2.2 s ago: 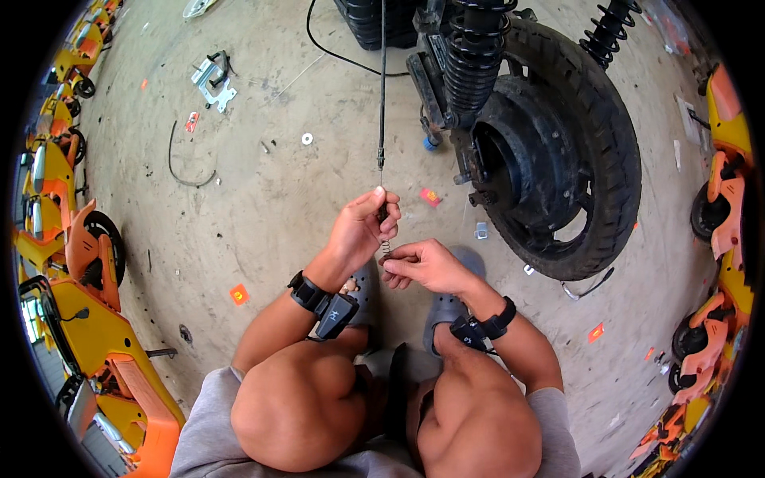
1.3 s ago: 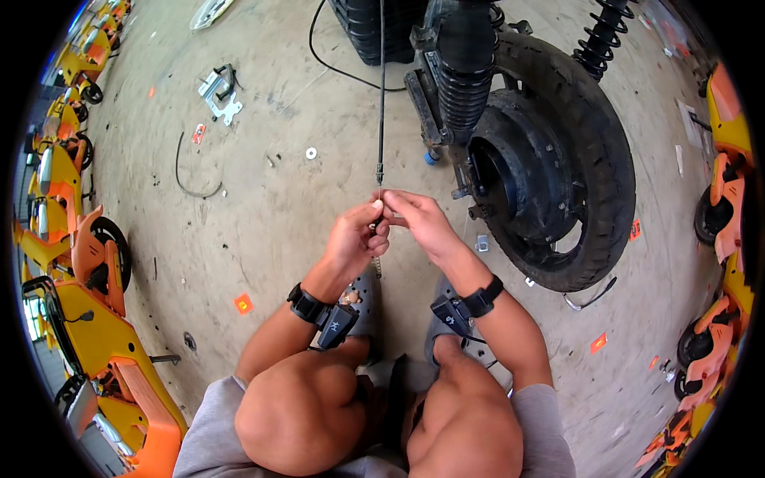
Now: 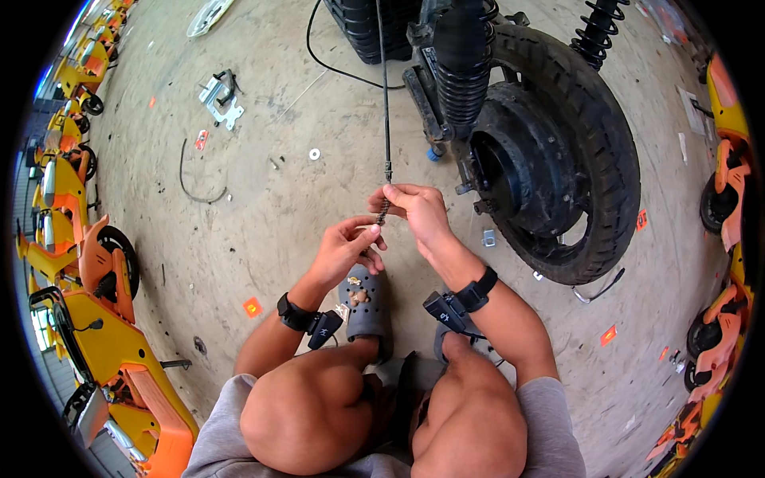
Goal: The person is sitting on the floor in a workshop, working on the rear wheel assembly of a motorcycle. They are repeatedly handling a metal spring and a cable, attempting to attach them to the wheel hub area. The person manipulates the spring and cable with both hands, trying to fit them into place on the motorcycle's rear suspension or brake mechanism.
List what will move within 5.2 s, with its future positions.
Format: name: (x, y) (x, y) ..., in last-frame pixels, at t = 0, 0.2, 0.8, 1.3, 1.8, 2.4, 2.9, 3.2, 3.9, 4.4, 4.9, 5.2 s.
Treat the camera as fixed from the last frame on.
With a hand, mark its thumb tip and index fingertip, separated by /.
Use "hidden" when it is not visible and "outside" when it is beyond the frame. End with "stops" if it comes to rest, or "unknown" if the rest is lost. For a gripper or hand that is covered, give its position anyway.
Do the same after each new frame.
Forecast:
black brake cable with metal rod end: (387, 131) (389, 129) (394, 130) (393, 129) (397, 131) (391, 128) (395, 130) (390, 129) (392, 128) (382, 126) (369, 127) (363, 136)
metal coil spring: (380, 222) (382, 222) (387, 233) (388, 229) (392, 228) (388, 235) (398, 238) (393, 247) (422, 241) (420, 250) (416, 246) (419, 243)
left hand: (376, 225)/(384, 227) (378, 229)/(383, 241) (380, 247)/(392, 237) (379, 259)/(381, 244) (390, 256)/(390, 236) (383, 107)/(409, 119) (398, 171)/(412, 179) (395, 171)/(407, 178) (396, 171)/(406, 180) (386, 173)/(396, 181) (367, 175)/(377, 177) (363, 198)/(367, 202)
right hand: (388, 186)/(377, 197) (388, 185)/(376, 197) (393, 186)/(382, 194) (395, 184)/(384, 191) (399, 183)/(387, 189) (393, 186)/(381, 192) (399, 186)/(386, 197) (402, 189)/(391, 198) (410, 212)/(400, 208) (414, 237)/(404, 242) (426, 248)/(418, 253) (429, 247)/(420, 249)

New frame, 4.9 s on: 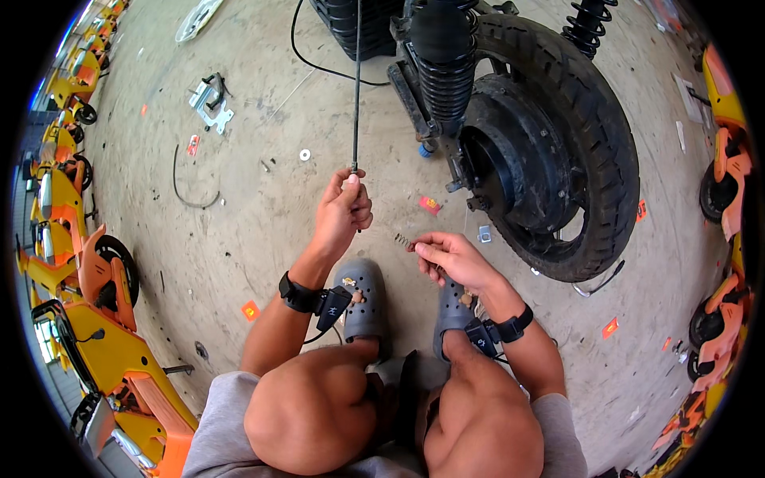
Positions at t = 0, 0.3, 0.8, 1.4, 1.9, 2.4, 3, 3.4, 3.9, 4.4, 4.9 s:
black brake cable with metal rod end: (356, 125) (350, 136) (380, 131) (412, 116) (409, 121) (402, 106) (400, 108) (398, 107) (399, 107) (402, 108) (395, 113)
metal coil spring: (409, 245) (412, 242) (440, 250) (463, 263) (458, 271) (446, 235) (440, 231) (438, 229) (432, 256) (431, 259) (410, 263)
left hand: (355, 175)/(366, 177) (352, 198)/(357, 203) (390, 200)/(404, 203) (437, 187)/(453, 191) (434, 195)/(448, 194) (427, 192)/(442, 195) (420, 190)/(445, 185) (415, 193)/(437, 190) (414, 195)/(438, 195) (412, 191)/(443, 191) (409, 195)/(433, 194)
right hand: (419, 247)/(412, 253) (423, 246)/(413, 247) (448, 266)/(435, 258) (473, 287)/(463, 273) (469, 292)/(458, 280) (459, 263)/(453, 244) (455, 270)/(451, 232) (451, 254)/(441, 231) (433, 213)/(417, 241) (426, 206)/(412, 228) (420, 209)/(425, 203)

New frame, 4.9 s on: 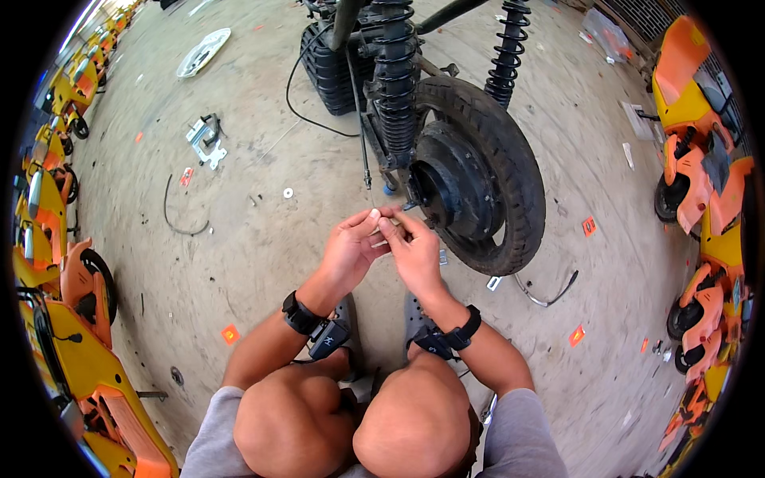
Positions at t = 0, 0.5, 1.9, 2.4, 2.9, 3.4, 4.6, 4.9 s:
black brake cable with metal rod end: (365, 151) (349, 148) (353, 150) (354, 150) (355, 153) (352, 152) (352, 146) (356, 152)
metal coil spring: (376, 264) (360, 269) (340, 244) (343, 234) (338, 237) (341, 228) (348, 246) (360, 267)
left hand: (374, 210)/(392, 211) (355, 215)/(370, 220) (334, 233)/(344, 260) (340, 243)/(342, 259) (336, 261)/(346, 251) (338, 239)/(348, 245) (361, 168)/(366, 178) (361, 166)/(367, 175)
right hand: (383, 221)/(386, 219) (352, 177)/(342, 185) (349, 188)/(342, 190) (347, 187)/(340, 191) (349, 187)/(340, 192) (353, 186)/(340, 190) (358, 192)/(346, 200) (362, 212)/(348, 220)

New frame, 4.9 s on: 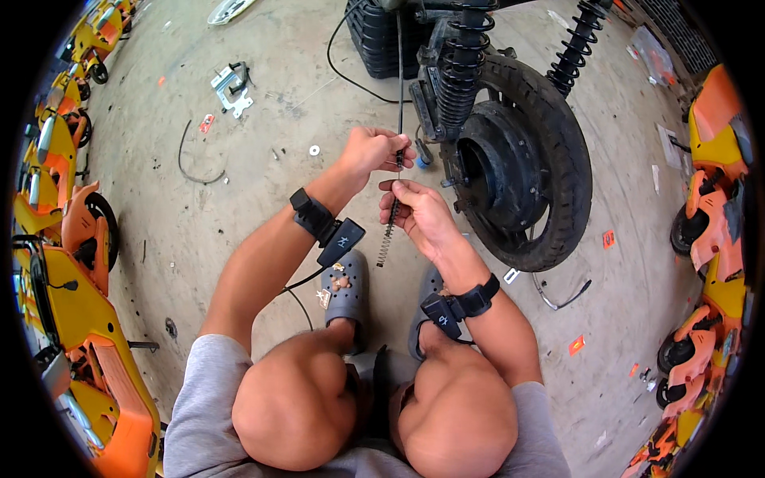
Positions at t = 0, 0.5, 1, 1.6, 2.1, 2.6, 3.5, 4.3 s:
metal coil spring: (387, 239) (386, 238) (395, 244) (388, 243) (402, 235) (369, 234) (400, 210) (428, 192)
left hand: (403, 133)/(407, 144) (403, 152)/(413, 171) (406, 159)/(418, 178) (417, 167)/(417, 189) (417, 166)/(422, 188) (409, 164)/(416, 186) (402, 163)/(413, 182) (404, 152)/(426, 167)
right hand: (398, 182)/(381, 188) (402, 181)/(389, 191) (401, 184)/(389, 194) (406, 194)/(398, 188) (414, 204)/(403, 193) (396, 224)/(381, 226) (407, 238)/(398, 219) (447, 215)/(449, 202)

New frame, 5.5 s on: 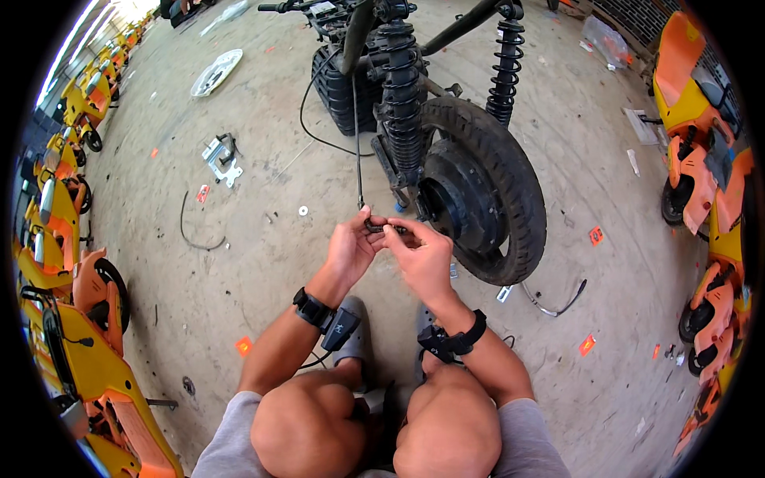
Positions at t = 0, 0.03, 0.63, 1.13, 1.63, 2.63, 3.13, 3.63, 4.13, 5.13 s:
metal coil spring: (390, 228) (391, 229) (382, 234) (381, 237) (370, 261) (365, 270) (361, 289) (360, 264) (350, 259) (342, 268)
left hand: (365, 205)/(381, 218) (364, 205)/(379, 218) (368, 208)/(383, 223) (365, 207)/(386, 221) (366, 207)/(376, 226) (354, 217)/(367, 235) (365, 253)/(378, 246) (364, 265)/(372, 287) (353, 266)/(361, 258) (336, 298)/(340, 277)
right hand: (392, 231)/(393, 221) (393, 230)/(394, 221) (398, 237)/(400, 237) (397, 245)/(399, 243) (391, 247)/(387, 246) (361, 206)/(350, 222) (359, 219)/(358, 230) (362, 221)/(360, 232) (360, 217)/(353, 232) (353, 226)/(346, 239)

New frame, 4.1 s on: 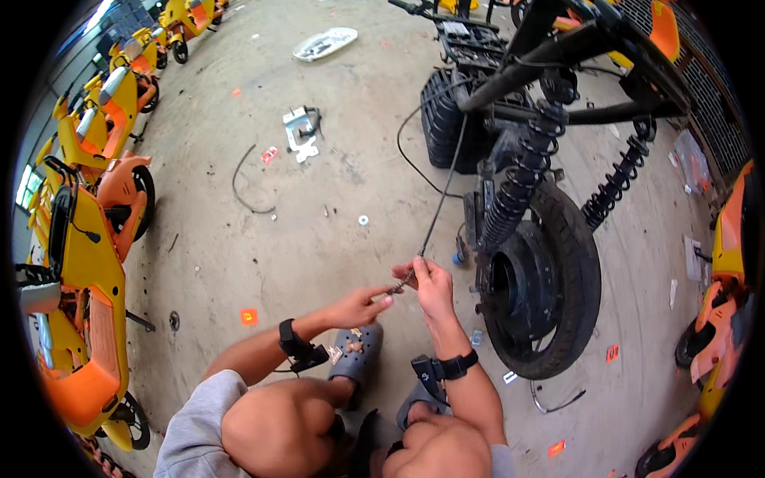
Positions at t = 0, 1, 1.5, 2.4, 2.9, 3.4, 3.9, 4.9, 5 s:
black brake cable with metal rod end: (435, 220) (431, 225) (431, 224) (435, 226) (432, 227) (437, 227) (439, 210) (450, 225) (445, 227)
metal coil spring: (392, 292) (383, 301) (385, 303) (393, 300) (395, 296) (351, 271) (414, 242) (388, 304) (380, 311)
left hand: (393, 301)/(402, 295) (366, 327)/(377, 307) (369, 332)/(370, 314) (380, 328)/(390, 314) (377, 320)/(387, 295) (352, 290)/(356, 289) (430, 252)/(430, 261) (383, 307)/(384, 311) (374, 312)/(375, 312)
right hand: (419, 257)/(405, 267) (412, 266)/(399, 275) (412, 266)/(399, 274) (417, 268)/(404, 273) (414, 269)/(401, 275) (418, 275)/(409, 283) (423, 284)/(409, 293) (426, 292)/(416, 304) (423, 291)/(412, 302)

